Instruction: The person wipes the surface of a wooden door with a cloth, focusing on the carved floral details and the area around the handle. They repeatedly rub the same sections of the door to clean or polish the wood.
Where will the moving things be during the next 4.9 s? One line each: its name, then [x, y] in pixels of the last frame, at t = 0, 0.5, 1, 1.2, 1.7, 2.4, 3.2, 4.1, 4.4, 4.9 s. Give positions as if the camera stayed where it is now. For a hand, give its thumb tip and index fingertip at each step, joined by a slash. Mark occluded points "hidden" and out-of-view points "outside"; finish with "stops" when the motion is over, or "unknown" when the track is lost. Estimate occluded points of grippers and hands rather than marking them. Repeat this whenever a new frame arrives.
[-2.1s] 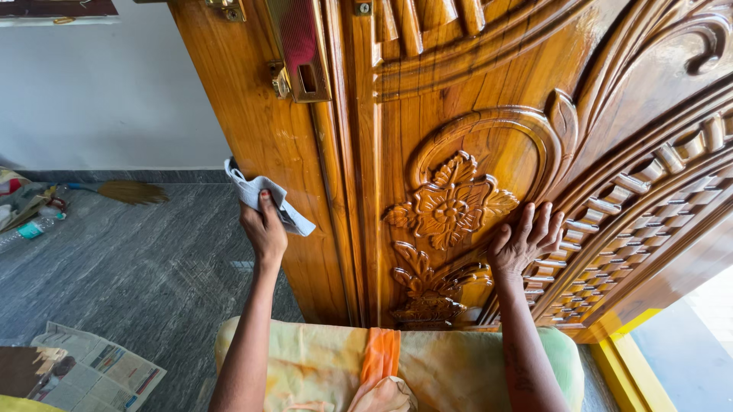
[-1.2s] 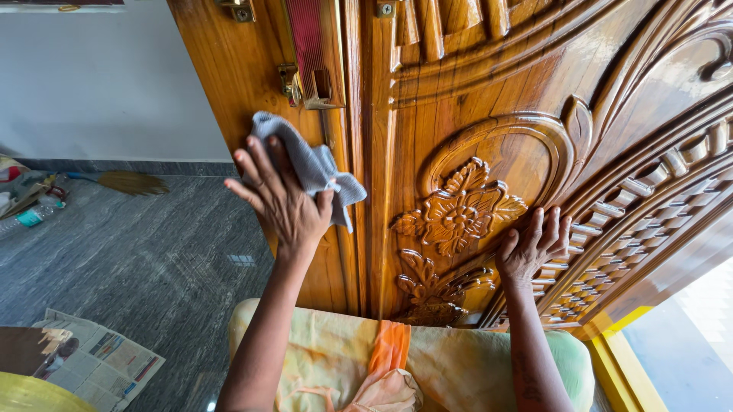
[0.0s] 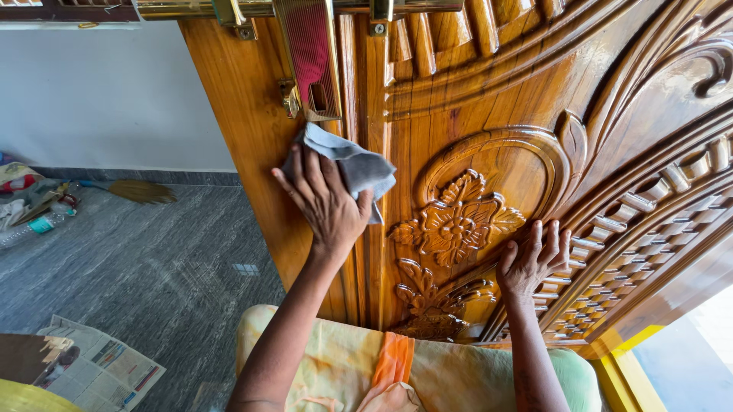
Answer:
grey cleaning cloth: [355, 166] [356, 93] [356, 150] [291, 126] [358, 85] [307, 119] [311, 68] [346, 148] [385, 172] [421, 108]
left hand: [371, 177]/[319, 144] [374, 100]/[305, 58] [369, 158]/[337, 124] [291, 119]/[249, 87] [360, 92]/[327, 60] [313, 112]/[282, 96] [321, 71]/[266, 39] [348, 167]/[339, 145] [397, 204]/[385, 168] [437, 150]/[417, 99]

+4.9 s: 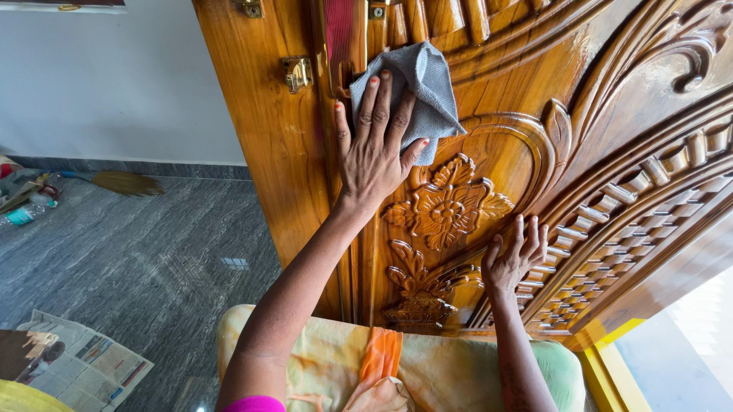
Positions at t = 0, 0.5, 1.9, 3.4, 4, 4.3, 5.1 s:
grey cleaning cloth: [415, 97] [371, 136] [362, 204] [403, 264] [357, 249] [366, 253] [376, 263]
left hand: [429, 138]/[411, 88] [377, 162]/[365, 124] [275, 194]/[283, 196] [384, 236]/[374, 206] [360, 227]/[355, 221] [356, 229]/[352, 214] [373, 234]/[378, 227]
right hand: [501, 236]/[520, 217] [498, 240]/[517, 221] [347, 242]/[328, 218] [429, 244]/[408, 231] [421, 256]/[423, 250] [387, 274]/[404, 258] [358, 288]/[381, 267]

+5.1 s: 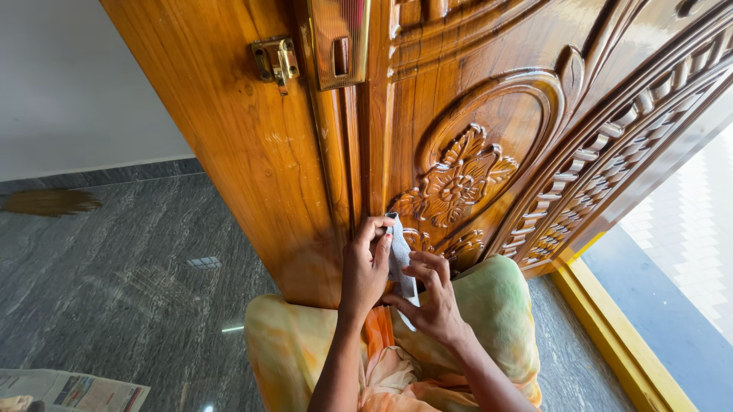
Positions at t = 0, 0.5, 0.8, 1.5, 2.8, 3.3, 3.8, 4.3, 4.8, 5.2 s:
grey cleaning cloth: [400, 265] [417, 255] [441, 264] [425, 254] [434, 278] [438, 310] [454, 309] [458, 286] [436, 275] [427, 269]
left hand: [389, 233]/[392, 223] [381, 232]/[386, 224] [383, 253]/[411, 241] [411, 251]/[405, 211] [427, 258]/[412, 219] [444, 274]/[426, 253] [451, 343]/[439, 322] [420, 250]/[435, 282] [408, 265]/[397, 229] [399, 259]/[405, 232]
right hand: [386, 298]/[406, 268] [464, 245]/[458, 242] [498, 224]/[494, 222] [448, 261]/[447, 252] [455, 274]/[453, 262] [451, 279]/[458, 243] [450, 268]/[445, 260] [473, 260]/[474, 257] [478, 272]/[465, 258] [478, 268]/[463, 263]

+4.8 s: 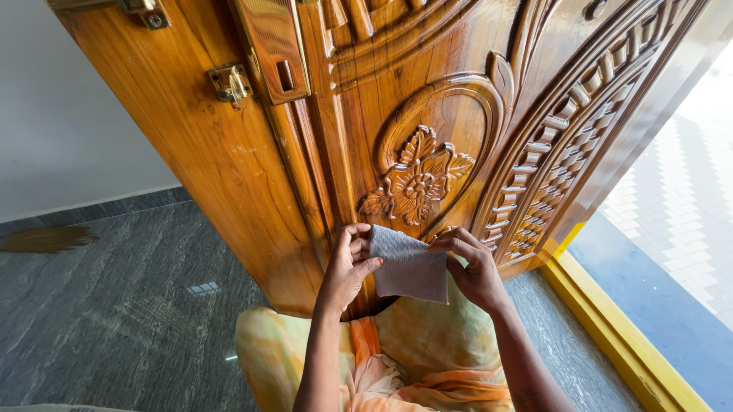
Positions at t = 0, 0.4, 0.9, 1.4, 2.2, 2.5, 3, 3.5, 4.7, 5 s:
grey cleaning cloth: [408, 265] [397, 260] [389, 255] [397, 270] [401, 256] [406, 245] [415, 230] [494, 120] [349, 53] [320, 85]
left hand: [383, 259]/[370, 227] [371, 252]/[373, 227] [376, 255]/[380, 224] [389, 253]/[381, 229] [395, 261]/[382, 245] [411, 281]/[401, 254] [422, 263]/[426, 248] [227, 151]/[147, 127] [191, 138]/[157, 126] [188, 140]/[152, 127]
right hand: [446, 260]/[431, 248] [444, 256]/[429, 252] [412, 259]/[418, 229] [413, 247]/[401, 245] [423, 245]/[409, 242] [431, 241]/[409, 238] [436, 250]/[414, 241] [505, 153]/[506, 120] [339, 95]/[351, 30] [301, 133]/[314, 59]

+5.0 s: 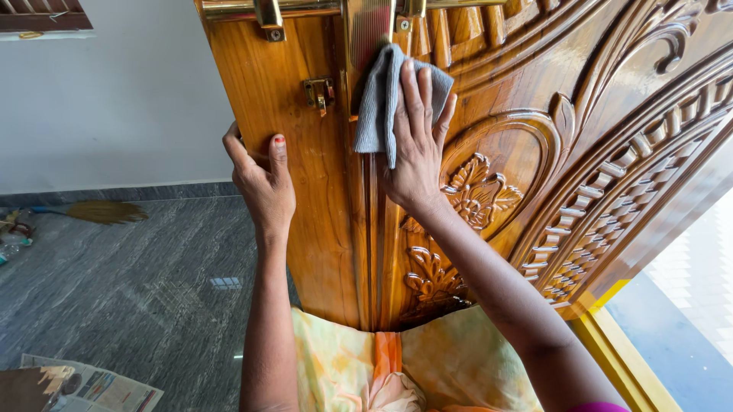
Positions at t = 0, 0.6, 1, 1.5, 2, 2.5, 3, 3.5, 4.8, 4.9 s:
grey cleaning cloth: [395, 103] [348, 190] [328, 114] [340, 188] [588, 45] [319, 115] [374, 238] [603, 218] [409, 189] [443, 150]
left hand: [277, 136]/[248, 121] [277, 137]/[249, 124] [279, 139]/[248, 120] [277, 136]/[244, 119] [275, 137]/[246, 120] [276, 142]/[245, 122] [285, 169]/[257, 153] [288, 236]/[289, 228] [286, 240]/[285, 236] [286, 241]/[286, 240]
right hand: [370, 143]/[396, 81] [351, 207]/[337, 180] [305, 124]/[286, 83] [333, 220]/[301, 187] [488, 5]/outside [307, 123]/[283, 84] [378, 256]/[359, 237] [635, 222]/[630, 219] [386, 203]/[384, 178] [438, 164]/[436, 131]

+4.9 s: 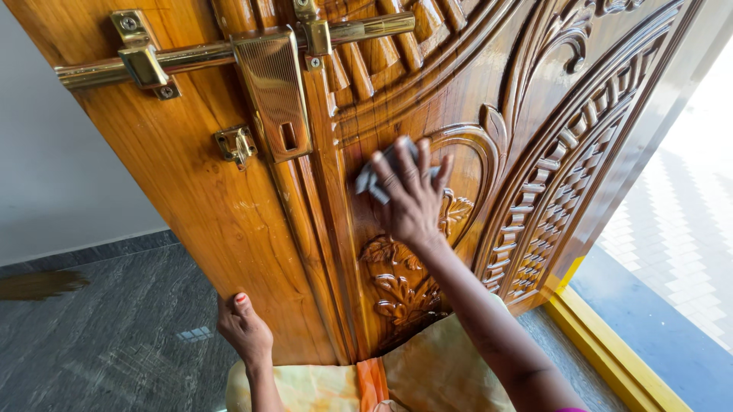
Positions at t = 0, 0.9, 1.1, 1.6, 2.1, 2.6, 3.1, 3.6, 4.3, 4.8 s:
grey cleaning cloth: [389, 172] [387, 250] [451, 177] [342, 288] [349, 231] [373, 218] [391, 234] [453, 257] [405, 302] [376, 311]
left hand: [240, 295]/[244, 291] [245, 298]/[246, 286] [247, 297]/[252, 290] [245, 295]/[250, 291] [247, 296]/[253, 295] [246, 296]/[245, 282] [243, 296]/[242, 284] [257, 294]/[250, 296] [392, 289]/[375, 284] [370, 296]/[361, 288]
right hand: [388, 186]/[378, 155] [371, 260]/[362, 247] [436, 192]/[455, 158] [325, 315]/[298, 298] [316, 256]/[319, 224] [367, 229]/[374, 201] [382, 248]/[386, 222] [464, 253]/[462, 244] [431, 270]/[400, 262] [387, 299]/[381, 300]

